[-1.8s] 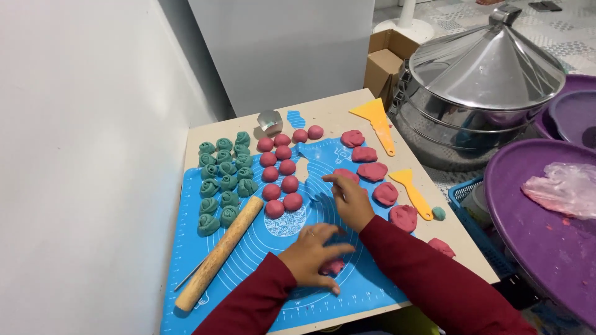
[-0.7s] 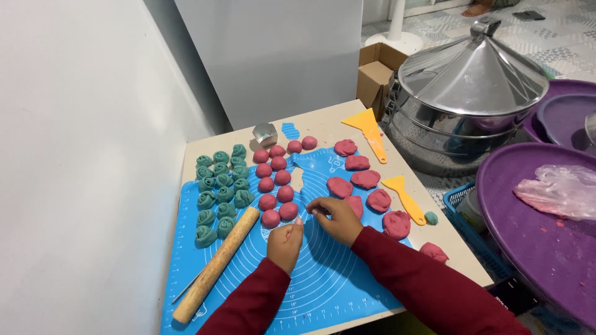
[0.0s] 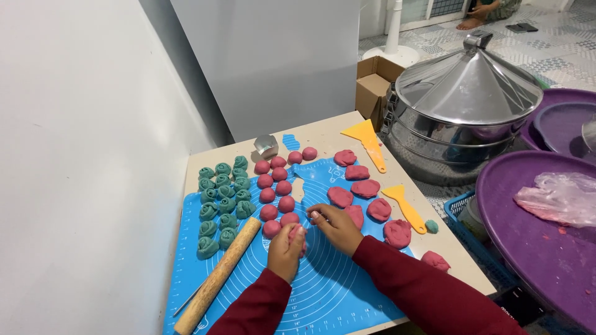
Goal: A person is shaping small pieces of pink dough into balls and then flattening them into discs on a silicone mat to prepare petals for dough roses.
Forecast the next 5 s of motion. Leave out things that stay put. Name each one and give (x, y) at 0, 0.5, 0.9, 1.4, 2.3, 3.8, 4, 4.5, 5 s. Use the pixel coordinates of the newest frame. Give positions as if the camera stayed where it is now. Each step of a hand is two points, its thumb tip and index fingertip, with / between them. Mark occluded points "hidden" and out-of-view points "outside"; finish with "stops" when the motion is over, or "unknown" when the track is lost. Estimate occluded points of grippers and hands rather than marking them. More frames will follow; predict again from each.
piece of pink dough: (297, 238) (295, 240) (291, 247) (299, 230) (294, 249) (326, 209) stops
left hand: (301, 228)/(308, 233) (308, 235)/(310, 230) (296, 224)/(297, 258) (307, 231)/(299, 212) (298, 227)/(298, 257) (304, 231)/(313, 232) stops
right hand: (313, 214)/(305, 213) (311, 217)/(305, 220) (309, 219)/(306, 226) (311, 215)/(305, 217) (308, 222)/(307, 228) (320, 216)/(316, 203) (313, 223)/(313, 197) (316, 214)/(312, 212) (311, 222)/(314, 201)

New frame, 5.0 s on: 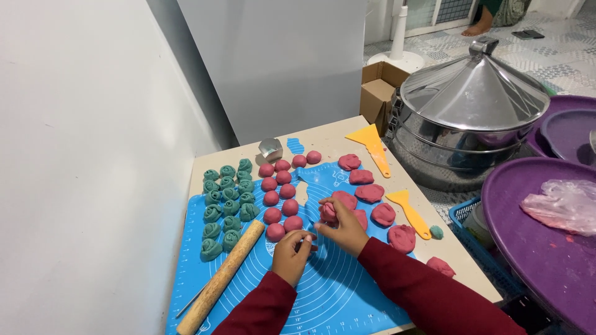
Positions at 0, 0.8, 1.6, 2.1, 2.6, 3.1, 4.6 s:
piece of pink dough: (328, 213) (330, 219) (297, 228) (295, 229) (293, 249) (318, 224) (327, 221)
left hand: (309, 236)/(317, 238) (310, 237)/(319, 239) (304, 231)/(296, 217) (298, 230)/(298, 215) (303, 230)/(298, 257) (327, 249)/(317, 214) (321, 253)/(322, 243)
right hand: (314, 226)/(318, 204) (331, 220)/(319, 215) (318, 224)/(298, 216) (323, 211)/(306, 218) (320, 214)/(308, 222) (321, 216)/(307, 206) (321, 217)/(315, 218)

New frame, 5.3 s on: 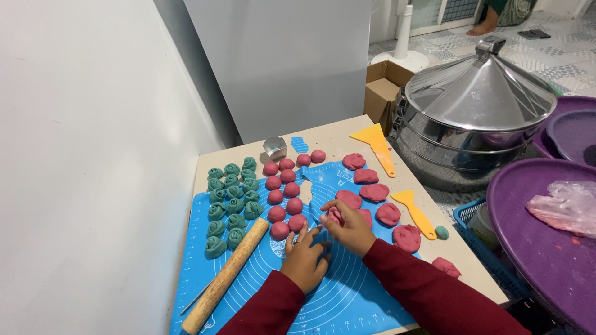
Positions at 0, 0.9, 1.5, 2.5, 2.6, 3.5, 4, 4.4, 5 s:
piece of pink dough: (334, 216) (330, 214) (338, 221) (308, 236) (309, 237) (302, 234) (314, 228) (310, 235) (306, 239)
left hand: (327, 257)/(330, 248) (328, 257)/(331, 247) (329, 257)/(331, 249) (328, 237)/(316, 228) (326, 236)/(315, 231) (302, 236)/(311, 237) (327, 239)/(312, 213) (318, 235)/(315, 236) (305, 227)/(314, 229)
right hand: (320, 218)/(320, 211) (318, 229)/(316, 202) (331, 216)/(327, 222) (328, 235)/(296, 216) (327, 227)/(297, 219) (323, 219)/(314, 203) (336, 203)/(339, 178) (327, 217)/(307, 229) (326, 215)/(311, 219)

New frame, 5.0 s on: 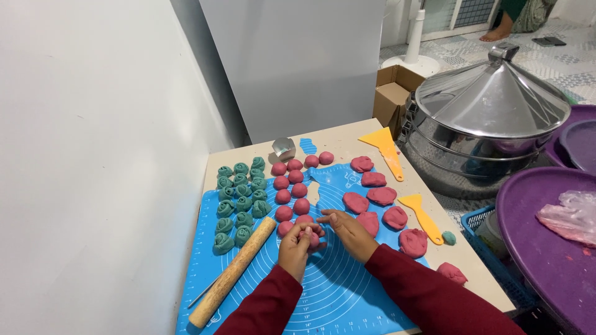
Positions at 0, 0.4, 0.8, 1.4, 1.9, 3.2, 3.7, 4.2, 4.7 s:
piece of pink dough: (311, 239) (303, 247) (304, 235) (308, 238) (305, 247) (354, 221) (336, 220) (345, 223) (352, 224)
left hand: (310, 227)/(320, 229) (303, 221)/(309, 253) (328, 243)/(308, 217) (320, 231)/(321, 235) (318, 230)/(309, 255) (335, 261)/(338, 243) (340, 266)/(341, 234) (341, 267)/(339, 237) (340, 267)/(340, 239)
right hand: (332, 215)/(316, 219) (331, 216)/(315, 222) (330, 217)/(316, 215) (330, 216)/(316, 221) (328, 219)/(315, 226) (339, 203)/(346, 232) (328, 219)/(320, 212) (327, 219)/(326, 225) (338, 208)/(349, 232)

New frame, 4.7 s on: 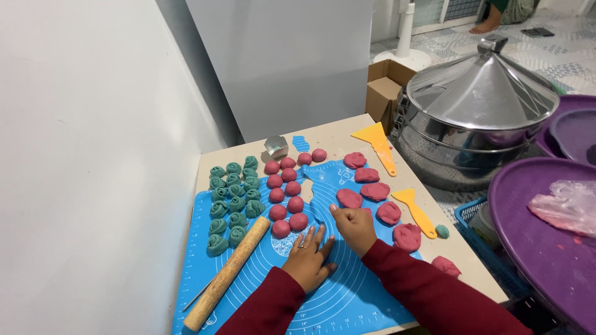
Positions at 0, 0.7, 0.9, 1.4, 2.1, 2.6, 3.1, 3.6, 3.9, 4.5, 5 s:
piece of pink dough: (346, 221) (336, 217) (341, 213) (337, 211) (336, 211) (339, 216) (331, 221) (316, 221) (298, 224) (299, 244) (313, 236)
left hand: (335, 265)/(334, 236) (335, 266)/(334, 237) (336, 265)/(334, 236) (336, 265)/(334, 237) (337, 264)/(334, 237) (336, 264)/(334, 236) (335, 265)/(334, 236) (316, 233)/(312, 214) (293, 222)/(300, 210) (294, 224)/(310, 245) (310, 230)/(321, 231)
right hand: (332, 206)/(343, 230) (325, 212)/(318, 210) (326, 212)/(325, 210) (321, 218)/(321, 203) (331, 203)/(322, 198) (331, 216)/(323, 212) (318, 221)/(317, 219) (321, 230)/(306, 212) (330, 223)/(296, 221) (326, 212)/(313, 223) (326, 210)/(314, 218)

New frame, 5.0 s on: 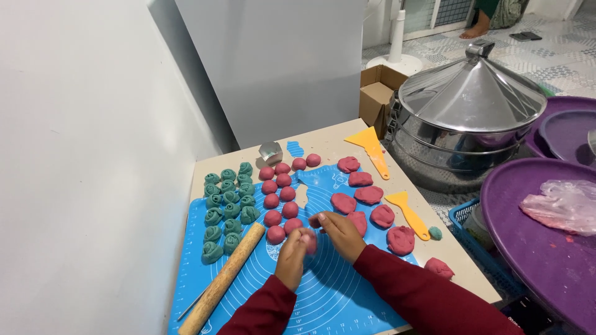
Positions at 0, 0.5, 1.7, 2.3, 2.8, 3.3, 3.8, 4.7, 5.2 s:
piece of pink dough: (307, 241) (315, 227) (298, 237) (307, 243) (311, 237) (310, 235) (306, 243) (302, 235) (302, 230)
left hand: (304, 235)/(315, 236) (314, 246)/(307, 214) (301, 232)/(300, 230) (308, 237)/(313, 240) (306, 238)/(303, 219) (311, 240)/(320, 223) (298, 234)/(307, 237) (310, 233)/(302, 217) (303, 231)/(308, 221)
right hand: (320, 215)/(309, 223) (311, 229)/(308, 207) (309, 236)/(298, 227) (305, 257)/(292, 227) (307, 241)/(300, 213) (310, 234)/(294, 222) (308, 240)/(292, 221) (328, 209)/(312, 210) (327, 209)/(312, 216)

